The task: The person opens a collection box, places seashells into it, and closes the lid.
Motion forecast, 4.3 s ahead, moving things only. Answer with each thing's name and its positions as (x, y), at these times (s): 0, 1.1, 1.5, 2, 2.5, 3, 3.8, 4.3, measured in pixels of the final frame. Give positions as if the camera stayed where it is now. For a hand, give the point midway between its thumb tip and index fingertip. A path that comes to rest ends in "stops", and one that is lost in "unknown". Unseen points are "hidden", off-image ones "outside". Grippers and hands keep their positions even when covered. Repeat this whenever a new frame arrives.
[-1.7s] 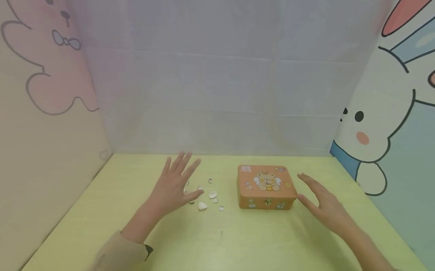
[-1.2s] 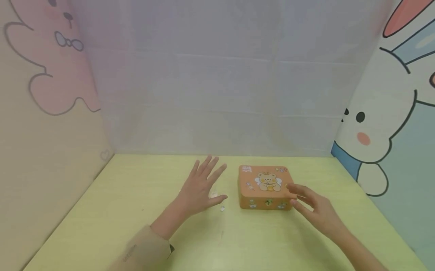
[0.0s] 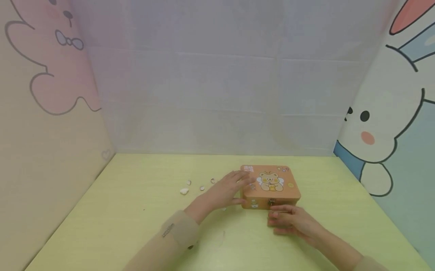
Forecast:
left hand: (250, 191) (248, 197) (250, 196) (249, 195) (251, 188) (250, 177) (250, 164) (249, 160)
right hand: (271, 211) (272, 212) (270, 211) (269, 210) (272, 201) (274, 191) (284, 177) (300, 170)

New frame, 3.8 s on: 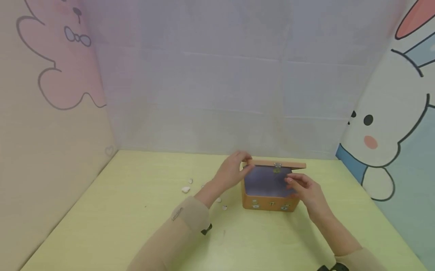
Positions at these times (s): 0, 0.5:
right hand: (286, 178) (302, 171)

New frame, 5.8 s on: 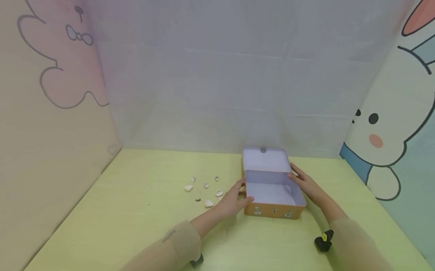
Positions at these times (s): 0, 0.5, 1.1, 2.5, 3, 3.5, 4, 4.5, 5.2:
left hand: (249, 186) (249, 186) (249, 186) (221, 179) (198, 180) (189, 185) (189, 188) (189, 189) (195, 187)

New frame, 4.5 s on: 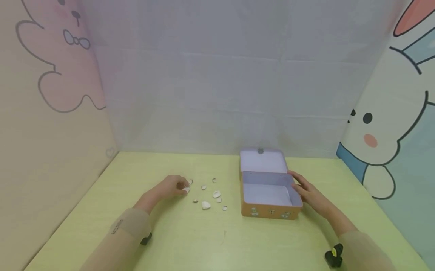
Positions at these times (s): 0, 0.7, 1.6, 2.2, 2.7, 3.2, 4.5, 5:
white seashell: (186, 189) (192, 186) (218, 180) (243, 187) (250, 188) hidden (247, 192) (247, 192)
left hand: (186, 191) (193, 188) (219, 182) (244, 188) (251, 190) (248, 189) (209, 197) (205, 203)

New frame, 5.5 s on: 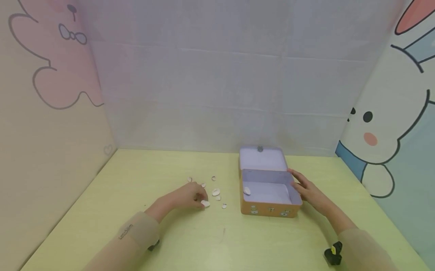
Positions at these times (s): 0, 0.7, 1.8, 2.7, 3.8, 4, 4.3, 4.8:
white seashell: (205, 203) (208, 198) (232, 182) (249, 190) hidden hidden hidden hidden
left hand: (204, 205) (207, 200) (232, 184) (248, 192) (243, 189) (238, 188) (227, 187) (210, 187)

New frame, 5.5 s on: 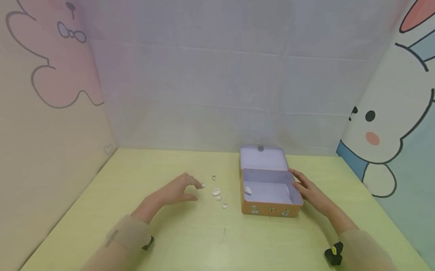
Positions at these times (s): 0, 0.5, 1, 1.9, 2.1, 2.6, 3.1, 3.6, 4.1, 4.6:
small brown seashell: (196, 199) (196, 199) (196, 198) (200, 194) (203, 192) (213, 188) (227, 185) (243, 187) (255, 190) hidden
left hand: (198, 194) (196, 198) (195, 200) (199, 196) (201, 194) (211, 188) (225, 186) (241, 188) (254, 191) (258, 190)

